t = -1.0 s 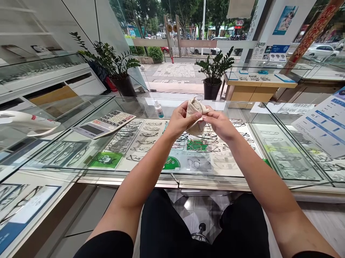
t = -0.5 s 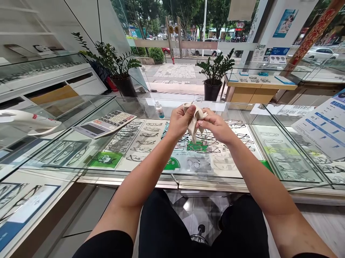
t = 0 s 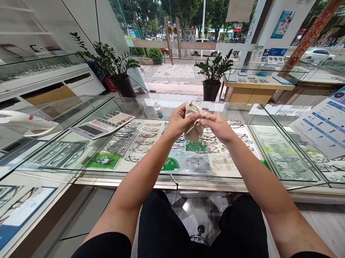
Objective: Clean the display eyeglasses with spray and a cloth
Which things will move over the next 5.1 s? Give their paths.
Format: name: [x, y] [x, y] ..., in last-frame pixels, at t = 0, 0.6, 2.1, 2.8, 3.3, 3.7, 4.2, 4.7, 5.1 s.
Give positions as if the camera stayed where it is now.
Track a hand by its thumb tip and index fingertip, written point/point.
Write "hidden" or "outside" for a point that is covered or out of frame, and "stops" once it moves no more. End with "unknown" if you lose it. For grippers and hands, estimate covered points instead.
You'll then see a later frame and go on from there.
beige cleaning cloth: [194, 121] [199, 121] [204, 128] [199, 130] [201, 127] [157, 105] [134, 125] [140, 128] [140, 128]
thin rose-gold eyeglasses: [200, 117] [201, 116] [207, 102] [206, 107] [204, 106] [216, 103] [217, 100] [206, 113] [203, 113]
left hand: [203, 115]/[196, 113] [199, 111]/[197, 111] [211, 121]/[207, 121] [203, 112]/[201, 121] [203, 112]/[197, 125] [152, 85]/[159, 95] [160, 105]/[154, 111] [200, 114]/[189, 93] [205, 120]/[200, 105]
right hand: [197, 120]/[198, 127] [202, 116]/[202, 122] [207, 107]/[204, 113] [203, 112]/[198, 112] [205, 112]/[203, 111] [223, 100]/[222, 100] [223, 100]/[223, 103] [214, 110]/[213, 115] [211, 115]/[211, 121]

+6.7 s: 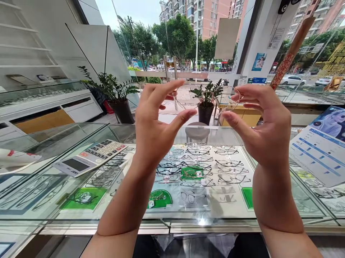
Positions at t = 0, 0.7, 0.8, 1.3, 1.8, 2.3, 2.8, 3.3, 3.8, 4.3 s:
left hand: [200, 117]/[186, 85] [198, 108]/[180, 91] [198, 108]/[180, 91] [197, 106]/[179, 92] [200, 108]/[179, 93] [199, 108]/[179, 91] [200, 107]/[180, 88] [201, 108]/[182, 87] [202, 109]/[183, 87] [202, 116]/[181, 89]
right hand: [225, 112]/[232, 90] [225, 108]/[232, 88] [225, 108]/[232, 88] [226, 108]/[229, 90] [225, 109]/[227, 90] [226, 110]/[228, 90] [225, 108]/[229, 91] [224, 109]/[231, 92] [224, 111]/[231, 97] [223, 112]/[230, 99]

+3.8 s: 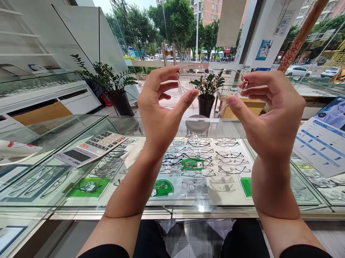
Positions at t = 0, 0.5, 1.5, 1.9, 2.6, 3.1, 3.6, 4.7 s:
thin rose-gold eyeglasses: [210, 81] [210, 83] [209, 79] [209, 81] [210, 84] [211, 87] [212, 88] [204, 84]
left hand: [204, 94]/[183, 70] [204, 103]/[181, 73] [202, 97]/[177, 69] [203, 98]/[176, 69] [197, 94]/[175, 66] [197, 94]/[183, 72] [195, 95]/[184, 74] [200, 101]/[175, 73]
right hand: [228, 97]/[237, 81] [227, 99]/[236, 84] [229, 99]/[236, 77] [246, 87]/[238, 79] [243, 86]/[239, 85] [244, 86]/[239, 86] [248, 86]/[238, 88] [236, 82]/[233, 90]

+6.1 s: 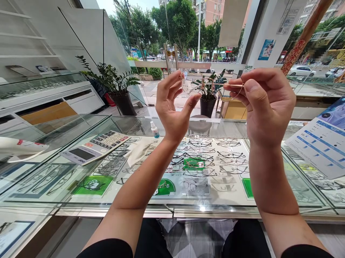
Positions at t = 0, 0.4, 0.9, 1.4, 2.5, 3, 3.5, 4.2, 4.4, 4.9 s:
thin rose-gold eyeglasses: [209, 85] [209, 86] [210, 87] [214, 100] [208, 99] [214, 107] [228, 130] [240, 143] [240, 146] [237, 151]
left hand: [199, 106]/[179, 73] [200, 102]/[180, 74] [203, 106]/[182, 75] [215, 114]/[204, 82] [223, 104]/[214, 111] [217, 107]/[212, 112] [219, 132]/[219, 135] [234, 144]/[233, 144] [234, 146]/[233, 145] [231, 148]/[231, 146]
right hand: [244, 81]/[244, 79] [249, 78]/[241, 82] [242, 84]/[240, 80] [221, 98]/[221, 102] [212, 103]/[211, 106] [219, 104]/[225, 114] [251, 118]/[262, 131] [249, 118]/[260, 128] [249, 118]/[260, 128] [246, 120]/[259, 129]

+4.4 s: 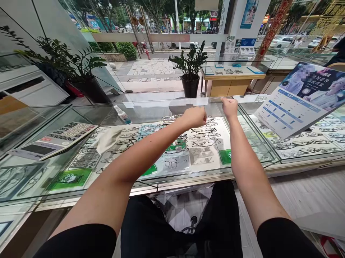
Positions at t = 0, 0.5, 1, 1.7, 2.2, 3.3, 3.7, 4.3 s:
black-framed eyeglasses: hidden [207, 120] [207, 120] [205, 118] [195, 108] [161, 118] stops
left hand: [203, 123]/[204, 123] [203, 126]/[203, 125] [203, 124]/[203, 123] [200, 118]/[202, 117] [196, 108]/[194, 108] [159, 120]/[162, 121] [159, 119]/[161, 121] [162, 120]/[162, 123]
right hand: [217, 94]/[228, 104] [215, 97]/[226, 105] [215, 96]/[225, 105] [217, 94]/[225, 106] [215, 95]/[226, 105] [165, 120]/[170, 124] [176, 111]/[178, 114] [167, 116]/[177, 105]

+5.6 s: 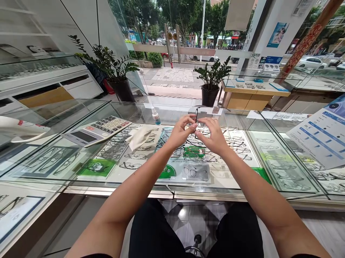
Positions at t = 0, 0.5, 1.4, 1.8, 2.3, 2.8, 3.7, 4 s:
black-framed eyeglasses: [198, 122] [201, 123] [203, 122] [204, 122] [206, 121] [208, 119] [196, 129] [196, 129]
small spray bottle: [156, 116] [156, 116] [160, 115] [171, 121] [162, 119] [167, 117] [186, 129] [186, 128]
left hand: [199, 124]/[194, 127] [193, 123]/[192, 124] [164, 119]/[153, 108] [166, 123]/[168, 119] [163, 124]/[160, 119] [154, 98]/[170, 118] [189, 118]/[186, 133] [190, 117]/[186, 133]
right hand: [196, 131]/[196, 123] [197, 128]/[196, 127] [202, 125]/[199, 125] [201, 125]/[199, 126] [203, 123]/[201, 124] [204, 121]/[201, 123] [193, 131]/[189, 136] [192, 132]/[189, 138]

